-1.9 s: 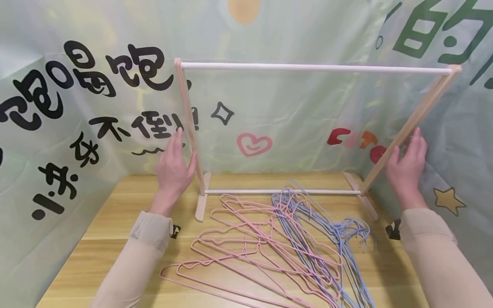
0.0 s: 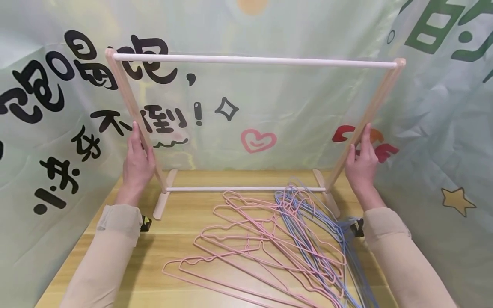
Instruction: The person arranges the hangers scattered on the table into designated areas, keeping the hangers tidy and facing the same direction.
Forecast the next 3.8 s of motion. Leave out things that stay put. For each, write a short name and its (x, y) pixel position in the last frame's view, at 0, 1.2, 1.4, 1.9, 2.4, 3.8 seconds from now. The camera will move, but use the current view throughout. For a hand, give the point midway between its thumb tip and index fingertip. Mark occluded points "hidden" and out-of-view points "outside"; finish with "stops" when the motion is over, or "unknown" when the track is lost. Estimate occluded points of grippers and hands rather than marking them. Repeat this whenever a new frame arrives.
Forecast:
left hand: (145, 135) (144, 134) (144, 134) (137, 121) (120, 71) (144, 55)
right hand: (366, 134) (366, 137) (367, 137) (371, 148) (382, 179) (352, 241)

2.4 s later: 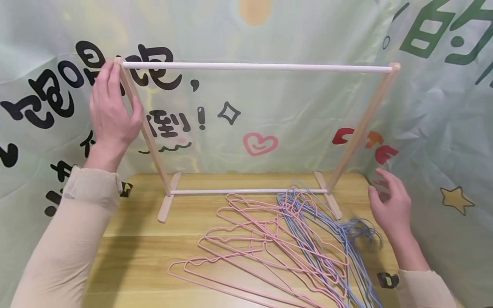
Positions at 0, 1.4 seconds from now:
left hand: (129, 77) (151, 62)
right hand: (381, 178) (354, 241)

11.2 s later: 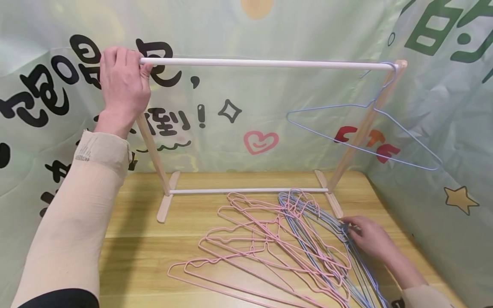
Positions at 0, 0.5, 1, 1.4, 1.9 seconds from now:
blue wire hanger: (339, 247) (338, 247) (340, 246) (352, 241) (362, 239)
right hand: (350, 227) (349, 227) (353, 226) (362, 220) (374, 217)

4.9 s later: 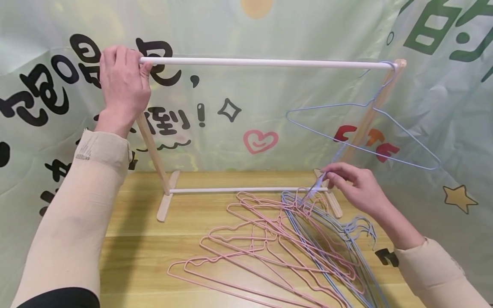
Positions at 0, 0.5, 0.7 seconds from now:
blue wire hanger: (321, 192) (310, 195) (317, 189)
right hand: (330, 176) (326, 188) (332, 174)

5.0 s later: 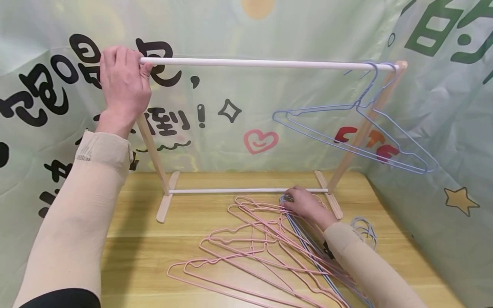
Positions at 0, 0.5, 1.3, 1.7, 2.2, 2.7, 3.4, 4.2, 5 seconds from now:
blue wire hanger: (333, 248) (334, 248) (347, 236) (350, 210) (354, 193) (353, 217) (352, 228) (362, 218) (377, 215)
right hand: (287, 199) (287, 200) (293, 187) (291, 179) (310, 174) (317, 211) (345, 223) (371, 214) (416, 237)

